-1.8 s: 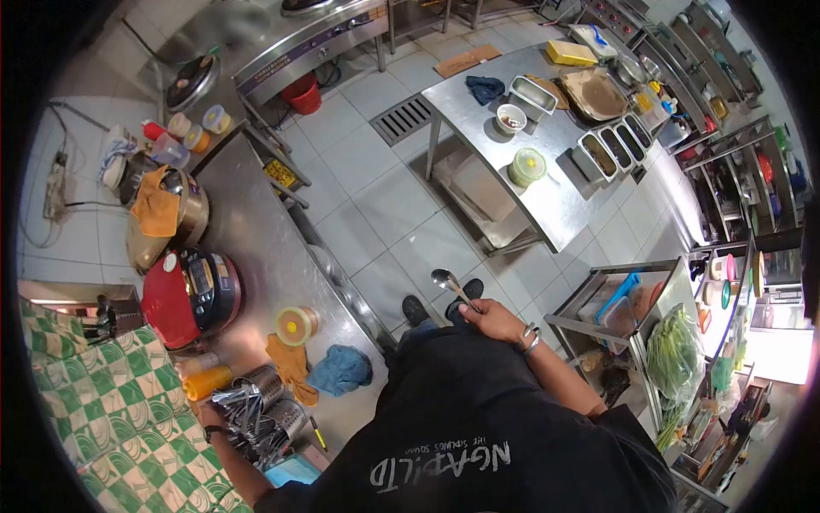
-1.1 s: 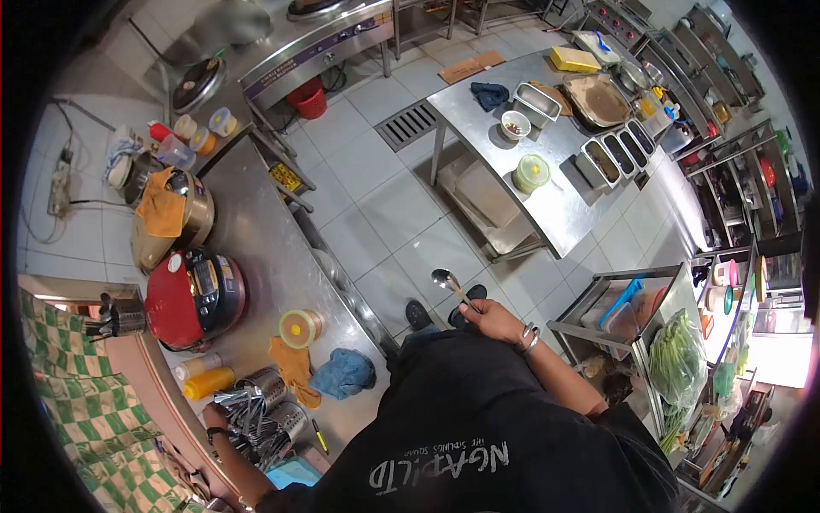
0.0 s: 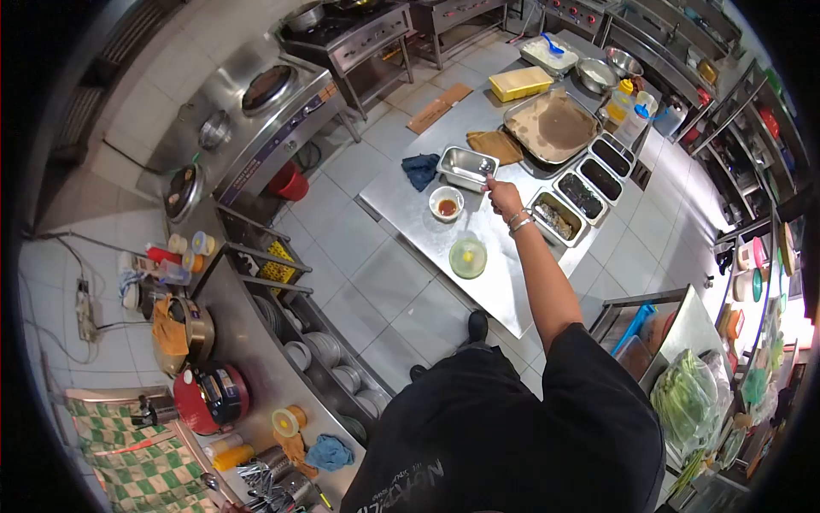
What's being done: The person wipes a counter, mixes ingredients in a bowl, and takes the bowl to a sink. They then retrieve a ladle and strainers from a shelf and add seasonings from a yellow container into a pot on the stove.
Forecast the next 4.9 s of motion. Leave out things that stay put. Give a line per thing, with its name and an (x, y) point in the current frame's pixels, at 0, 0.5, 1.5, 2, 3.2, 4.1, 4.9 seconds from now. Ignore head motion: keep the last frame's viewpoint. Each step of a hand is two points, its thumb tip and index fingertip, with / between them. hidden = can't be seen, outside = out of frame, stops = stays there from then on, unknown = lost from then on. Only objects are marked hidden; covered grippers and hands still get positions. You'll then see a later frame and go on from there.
metal spoon: hidden (294, 421) (422, 341) (461, 272) (694, 347) (717, 229) (703, 159)
left hand: (226, 508)/(228, 505) (308, 438)/(313, 436) (421, 361)/(423, 348) (426, 377)/(439, 375) (639, 359)/(621, 356) (651, 119)/(645, 108) (623, 111)/(625, 90)
right hand: (489, 171)/(484, 188) (482, 166)/(486, 191) (422, 354)/(406, 357) (470, 288)/(469, 303) (690, 350)/(684, 358) (711, 231)/(711, 238) (701, 163)/(705, 170)

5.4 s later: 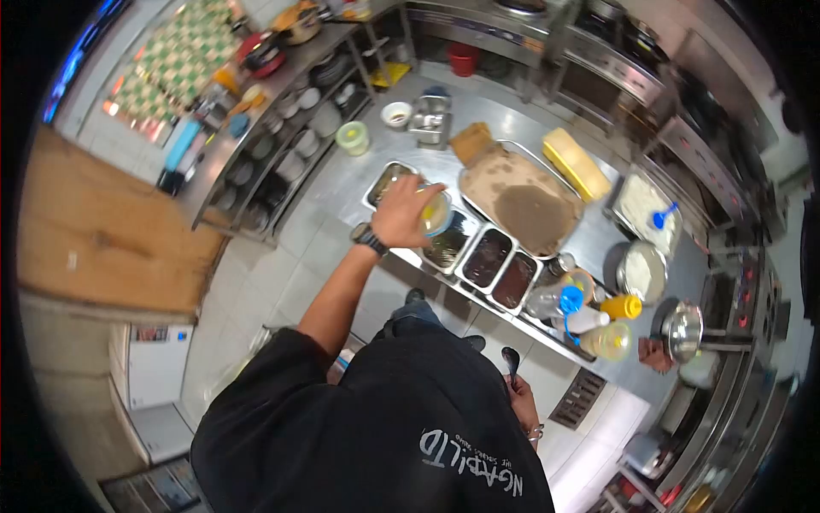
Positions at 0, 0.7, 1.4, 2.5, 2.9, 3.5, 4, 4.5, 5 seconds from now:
metal spoon: (511, 366) (357, 247) (267, 196) (282, 135) (295, 166) (274, 154) (277, 152) (279, 149) (289, 195)
blue-rimmed tub with yellow contents: (433, 212) (355, 193) stops
large white bowl: hidden hidden hidden hidden hidden hidden hidden (264, 140) (286, 167)
left hand: (427, 235)/(444, 183) (353, 204)/(354, 168) (287, 266)/(289, 276) (250, 123)/(246, 113) stops
right hand: (506, 372)/(500, 380) (354, 252)/(360, 268) (265, 202)/(273, 208) (281, 136)/(279, 144) (289, 170)/(286, 175) (271, 156)/(271, 158) (265, 139)/(267, 141) (271, 153)/(282, 151) (283, 187)/(294, 191)

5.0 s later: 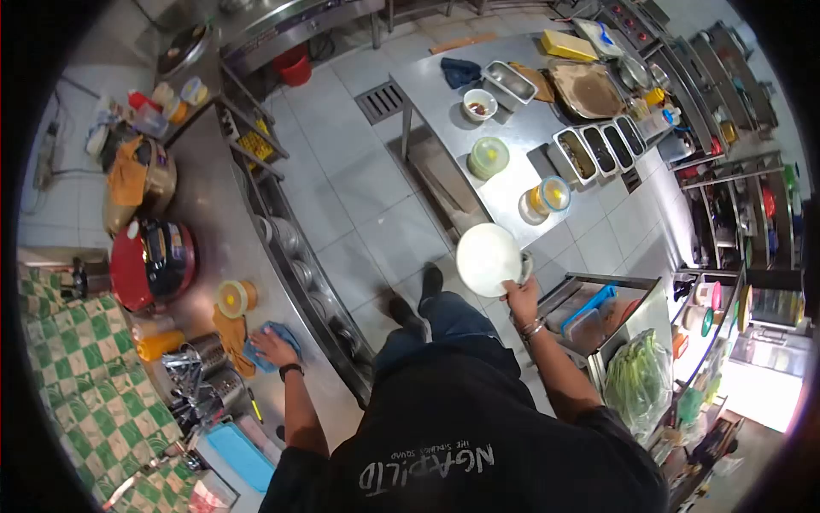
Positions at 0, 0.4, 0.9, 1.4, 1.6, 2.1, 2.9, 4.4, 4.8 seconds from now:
metal spoon: (525, 269) (534, 260) (532, 233) (523, 204) (523, 193) (526, 174) (523, 110) (505, 101) (518, 95)
green lidded tub: (488, 158) (488, 158) (491, 160) (435, 95) (437, 82) stops
large white bowl: (489, 259) (507, 237) (505, 212) (502, 177) (505, 163) (516, 156) stops
left hand: (269, 326)/(251, 328) (379, 259)/(355, 236) (500, 175)/(510, 140) (442, 108)/(445, 68) (465, 104)/(474, 64) (485, 120)/(499, 84) (466, 127)/(489, 93) (469, 77)/(486, 101) (465, 74)/(481, 93)
right hand: (503, 277)/(512, 264) (516, 260)/(529, 251) (516, 237)/(525, 232) (505, 206)/(517, 207) (506, 191)/(518, 194) (514, 167)/(518, 179) (508, 110)/(508, 111) (495, 101)/(488, 108) (501, 94)/(496, 103)

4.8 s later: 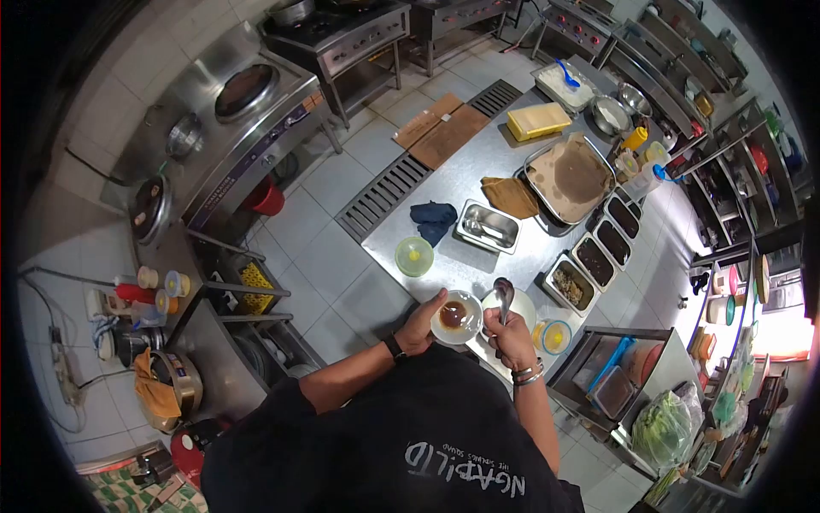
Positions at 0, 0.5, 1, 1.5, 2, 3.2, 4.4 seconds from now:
metal spoon: (504, 299) (488, 302) (498, 295) (430, 347) (447, 363) (504, 324) (515, 322)
small white sauce cup: (456, 317) (452, 329) (458, 320) (472, 314) (470, 297) (501, 311) (496, 311)
clear plastic wrap: (457, 317) (455, 330) (461, 323) (458, 320) (452, 332) (485, 336) (479, 334)
left hand: (442, 287)/(464, 296) (446, 292)/(469, 305) (450, 287)/(465, 293) (460, 292)/(473, 300) (464, 283)/(481, 294) (515, 302)/(502, 293) (497, 292)/(505, 299)
right hand: (485, 308)/(482, 314) (477, 312)/(473, 321) (492, 304)/(496, 304) (447, 343)/(446, 330) (459, 361)/(455, 348) (506, 335)/(501, 334) (517, 337)/(514, 335)

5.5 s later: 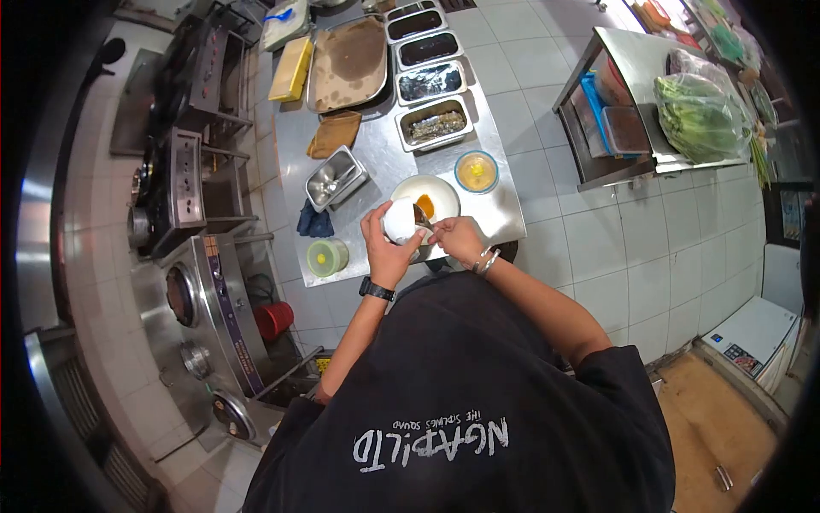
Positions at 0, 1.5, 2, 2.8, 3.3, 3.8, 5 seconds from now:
metal spoon: (424, 221) (424, 218) (418, 217) (394, 211) (383, 206) (373, 200) (380, 206)
small white sauce cup: (401, 221) (376, 224) (362, 232) stops
clear plastic wrap: (420, 239) (395, 250) (385, 252) (385, 247) (385, 259) (376, 264) (390, 293)
left hand: (423, 229)/(390, 201) (363, 224)/(360, 215) (350, 234)/(360, 226) (356, 226)/(361, 224) (378, 240)/(378, 236) (379, 249)/(379, 255) (396, 297)/(399, 283)
right hand: (436, 226)/(432, 230) (443, 225)/(441, 227) (446, 220)/(446, 221) (438, 214)/(437, 204) (438, 212)/(432, 196) (434, 207)/(426, 190) (435, 211)/(427, 198)

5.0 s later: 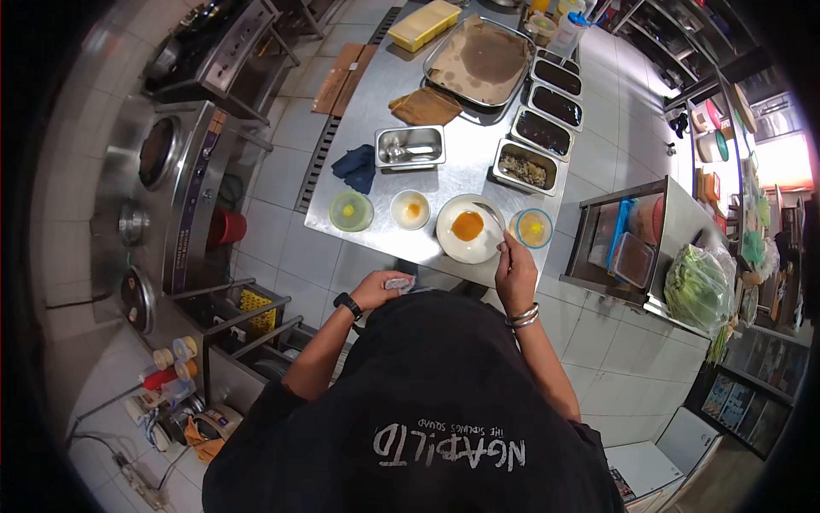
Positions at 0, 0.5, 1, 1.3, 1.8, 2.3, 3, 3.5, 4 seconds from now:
metal spoon: (407, 151) (407, 151) (407, 151) (407, 151) (423, 149) (365, 172) (387, 227) (562, 228) (521, 208)
metal spoon: (493, 219) (480, 238) (516, 212) (486, 238) (489, 244) (459, 158) (407, 152) (415, 149) (415, 149)
clear plastic wrap: (397, 282) (402, 286) (397, 289) (389, 228) hidden hidden hidden hidden hidden
left hand: (401, 289)/(411, 277) (402, 291)/(412, 282) (394, 285)/(402, 285) (389, 210)/(393, 219) (426, 155)/(433, 147) (357, 158)/(366, 154) (382, 267)/(394, 249) (505, 287)/(515, 261) (475, 277)/(476, 278)
right hand: (508, 245)/(507, 230) (495, 252)/(494, 239) (524, 244)/(521, 231) (499, 252)/(499, 246) (504, 258)/(505, 251) (476, 170)/(479, 171) (426, 154)/(436, 153) (558, 236)/(550, 246) (509, 238)/(536, 215)

